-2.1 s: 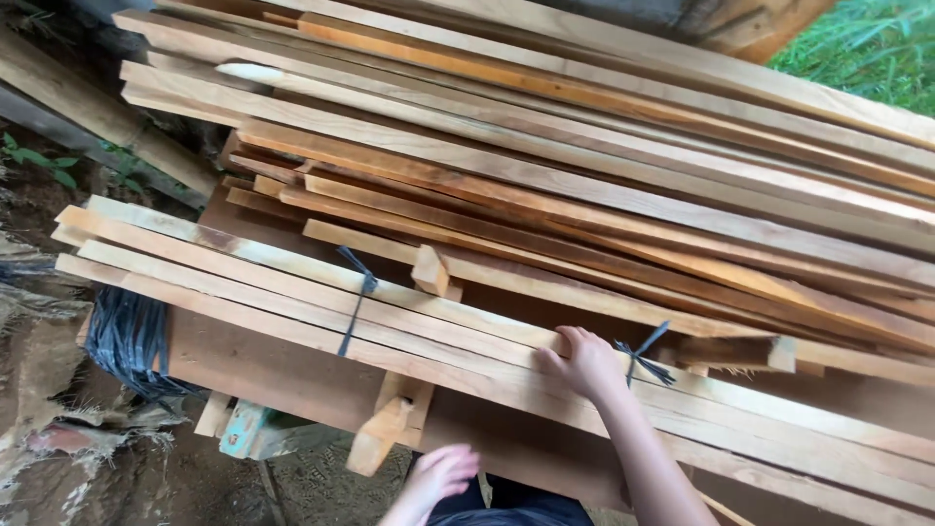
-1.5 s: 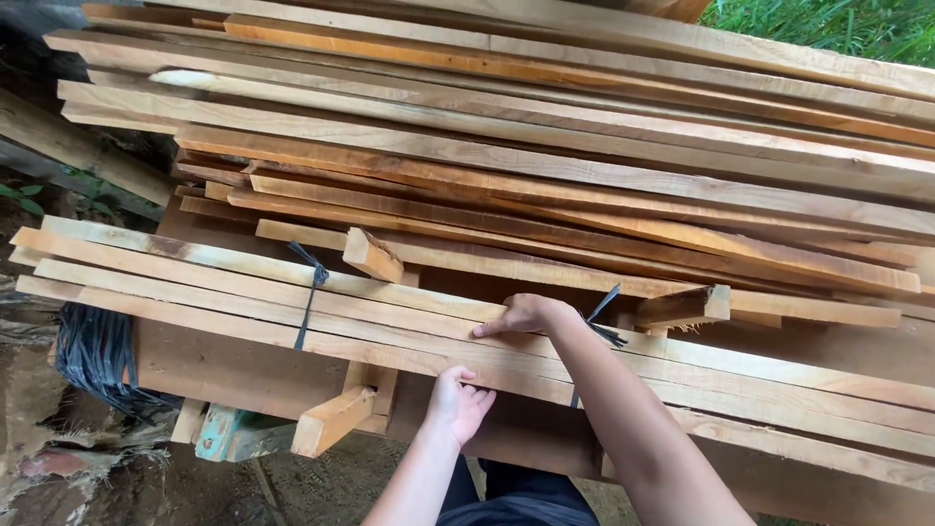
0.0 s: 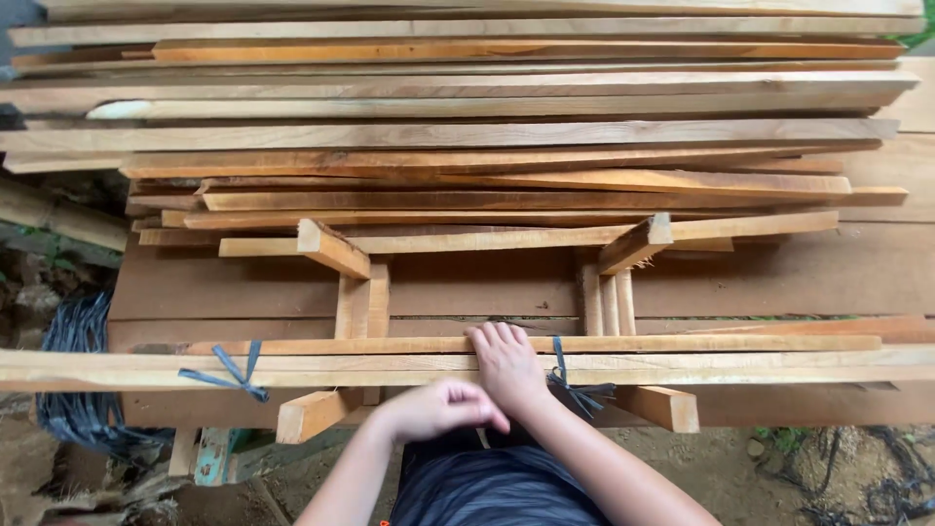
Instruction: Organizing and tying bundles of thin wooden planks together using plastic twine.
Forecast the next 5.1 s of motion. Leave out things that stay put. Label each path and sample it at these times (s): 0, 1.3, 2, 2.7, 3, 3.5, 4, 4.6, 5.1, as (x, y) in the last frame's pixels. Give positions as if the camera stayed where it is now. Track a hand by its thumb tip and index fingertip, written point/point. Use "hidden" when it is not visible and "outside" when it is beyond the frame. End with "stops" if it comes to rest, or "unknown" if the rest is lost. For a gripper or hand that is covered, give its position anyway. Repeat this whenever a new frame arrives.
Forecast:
tied bundle of thin wooden planks: (446, 362) (478, 365) (455, 364) (447, 362) (452, 361) (396, 352) (331, 353) (329, 358) (384, 365)
left hand: (488, 409)/(499, 422) (640, 335)/(607, 345) (445, 383)/(466, 331) (440, 379)/(463, 332) (457, 386)/(467, 329) (205, 366)/(189, 349) (138, 387)/(201, 355) (209, 367)/(242, 348) (251, 395)/(271, 380)
right hand: (463, 387)/(470, 333) (629, 352)/(592, 366) (493, 393)/(498, 342) (489, 391)/(496, 342) (477, 392)/(486, 335) (324, 348)/(335, 325) (144, 330)/(199, 339) (137, 340)/(190, 351) (238, 332)/(264, 331)

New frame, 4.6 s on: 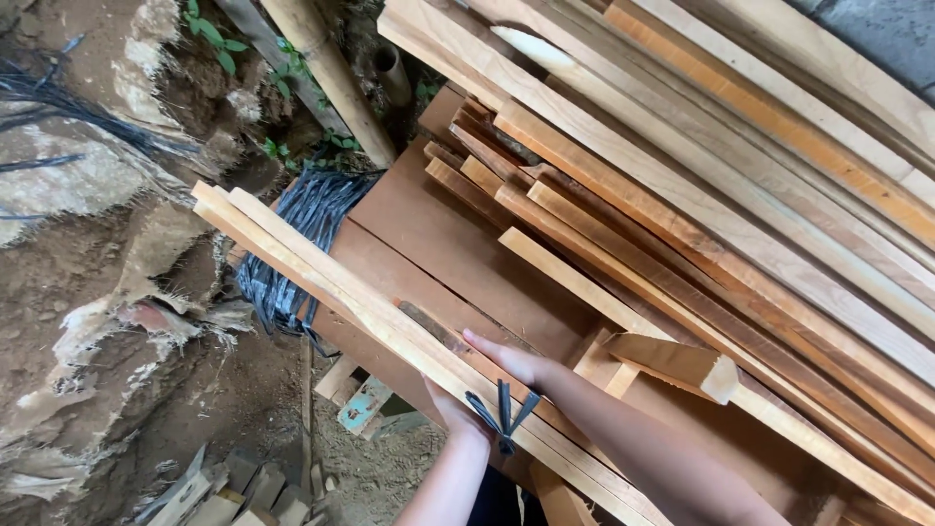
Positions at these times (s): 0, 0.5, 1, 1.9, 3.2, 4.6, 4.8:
tied bundle of thin wooden planks: (621, 497) (639, 519) (656, 510) (669, 499) (682, 496) (682, 522) outside
left hand: (443, 365)/(466, 353) (453, 413)/(471, 403) outside/(619, 520) outside outside/(668, 513) outside outside
right hand: (453, 338)/(452, 351) (522, 377)/(517, 370) (705, 505)/(688, 484) (724, 486)/(700, 482) (729, 483)/(744, 497) outside outside

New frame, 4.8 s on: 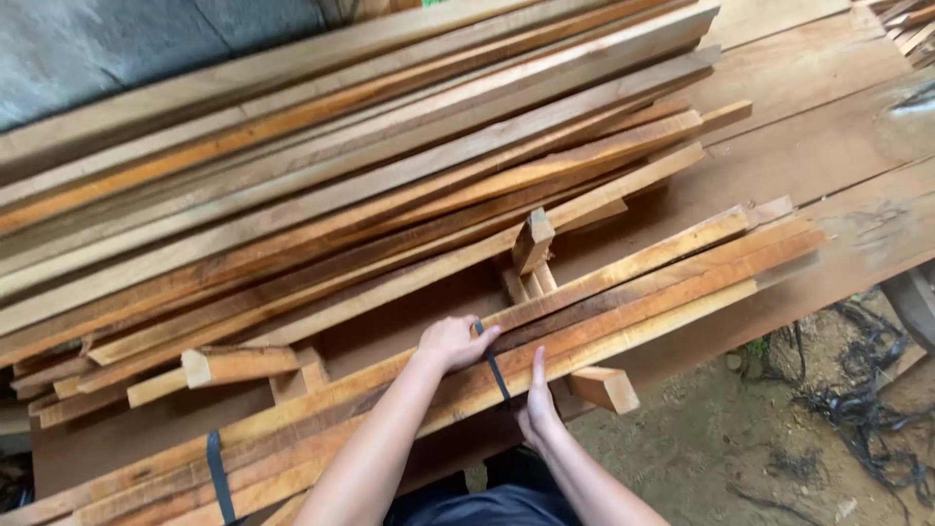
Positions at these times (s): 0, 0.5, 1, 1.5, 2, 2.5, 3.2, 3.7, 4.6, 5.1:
tied bundle of thin wooden planks: (387, 409) (387, 387) (383, 387) (398, 385) (378, 393) (360, 419) (317, 436) (309, 433) (309, 440) (302, 423)
left hand: (497, 324)/(473, 324) (475, 322)/(463, 321) (478, 327)/(460, 312) (389, 370)/(355, 353) (389, 370)/(359, 352) (310, 412)/(309, 393) outside/(186, 510) (151, 525)/(187, 501) outside/(156, 525) outside
right hand: (545, 345)/(512, 346) (532, 344)/(518, 341) (525, 343)/(511, 356) (415, 345)/(429, 334) (372, 343)/(425, 345) (343, 392)/(349, 380) (165, 481)/(214, 424) (164, 479)/(214, 425) (178, 461)/(230, 436) (199, 451)/(189, 433)

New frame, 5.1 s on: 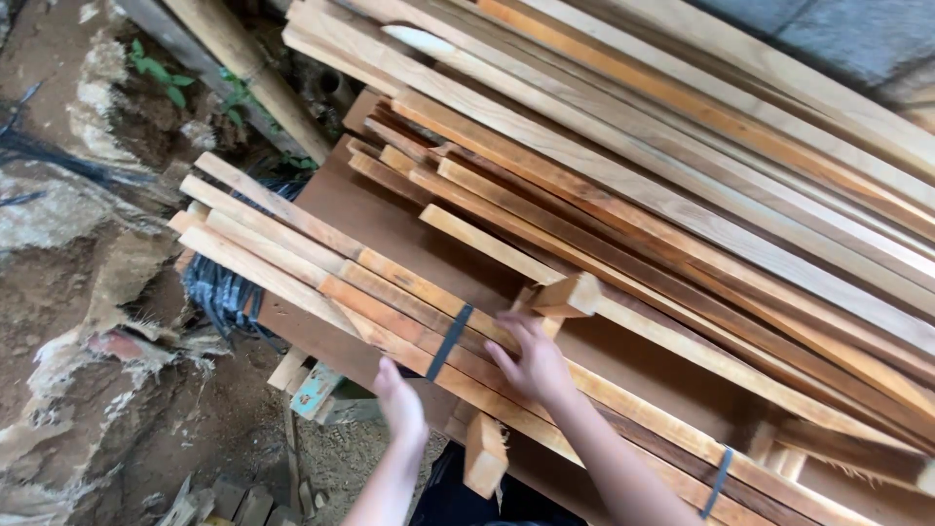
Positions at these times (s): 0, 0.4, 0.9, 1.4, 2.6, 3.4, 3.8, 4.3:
tied bundle of thin wooden planks: (584, 416) (633, 438) (633, 436) (636, 433) outside outside outside (651, 512)
left hand: (385, 352)/(389, 368) (556, 440)/(544, 446) (558, 414)/(558, 428) (560, 411)/(558, 426) outside outside outside (628, 515)/(684, 486)
right hand: (491, 348)/(493, 326) (668, 441)/(689, 419) (652, 403)/(680, 432) (661, 409)/(650, 409) outside outside outside outside/(729, 521)

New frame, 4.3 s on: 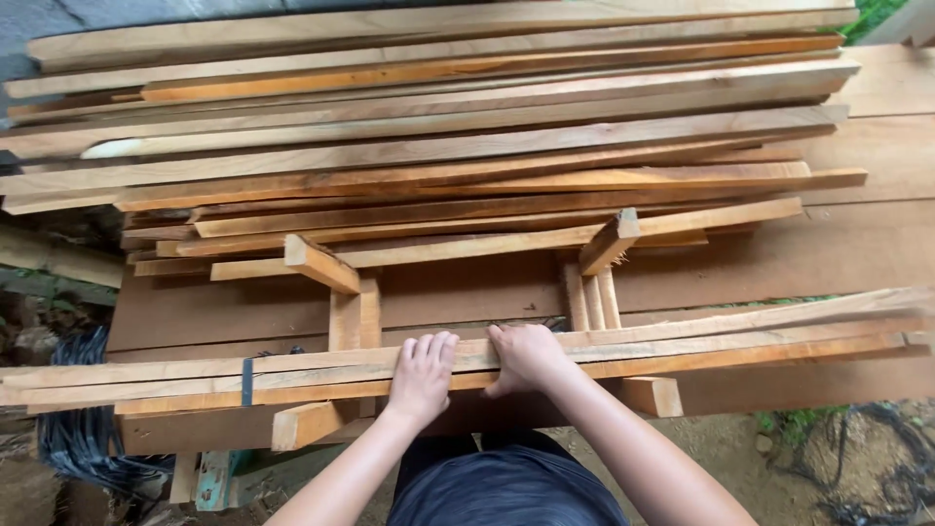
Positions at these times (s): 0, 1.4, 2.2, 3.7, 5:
tied bundle of thin wooden planks: (435, 367) (407, 357) (335, 365) (400, 363) (402, 341)
left hand: (433, 382)/(452, 334) (330, 363)/(318, 332) (199, 375)/(236, 355) (393, 356)/(419, 362) (385, 325)/(363, 298)
right hand: (491, 393)/(496, 336) (367, 338)/(376, 328) (198, 354)/(240, 348) (395, 328)/(424, 345) (400, 323)/(420, 297)

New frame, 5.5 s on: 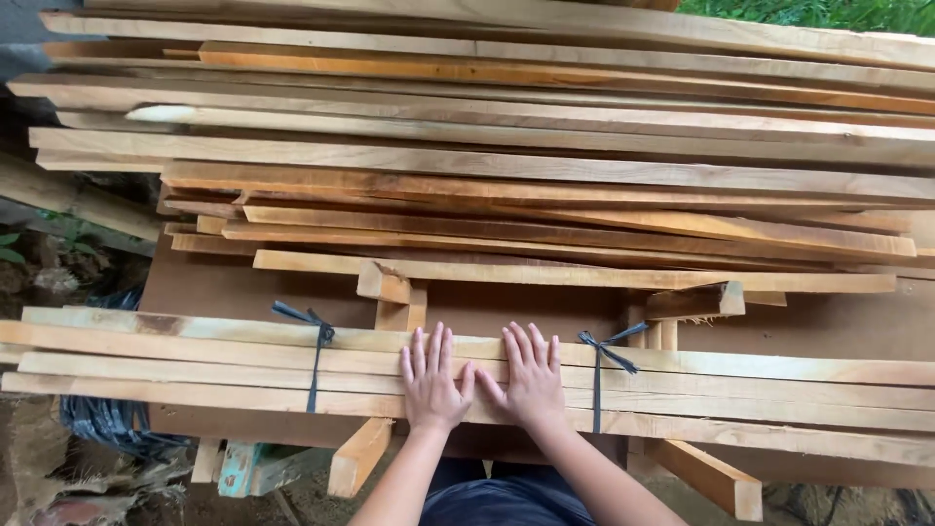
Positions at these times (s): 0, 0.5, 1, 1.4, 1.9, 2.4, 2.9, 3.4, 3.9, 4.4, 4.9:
tied bundle of thin wooden planks: (485, 380) (455, 384) (424, 383) (387, 376) (390, 380) (409, 384) (415, 378) (407, 371) (367, 369) (330, 375) (336, 368)
left hand: (470, 369)/(449, 331) (320, 364)/(305, 333) (226, 360)/(242, 399) (224, 365)/(165, 396) (204, 356)/(198, 338) (208, 351)/(192, 337) (203, 352)/(191, 339) (193, 339)/(150, 341) (148, 327)/(89, 378) (145, 329)/(83, 373) (143, 331)/(92, 368)
right hand: (476, 375)/(504, 333) (336, 356)/(334, 349) (235, 346)/(286, 330) (218, 336)/(249, 312) (216, 339)/(241, 325) (214, 337)/(239, 328) (221, 341)/(228, 317) (197, 337)/(216, 323) (156, 323)/(167, 311) (141, 325)/(155, 309) (149, 326)/(157, 309)

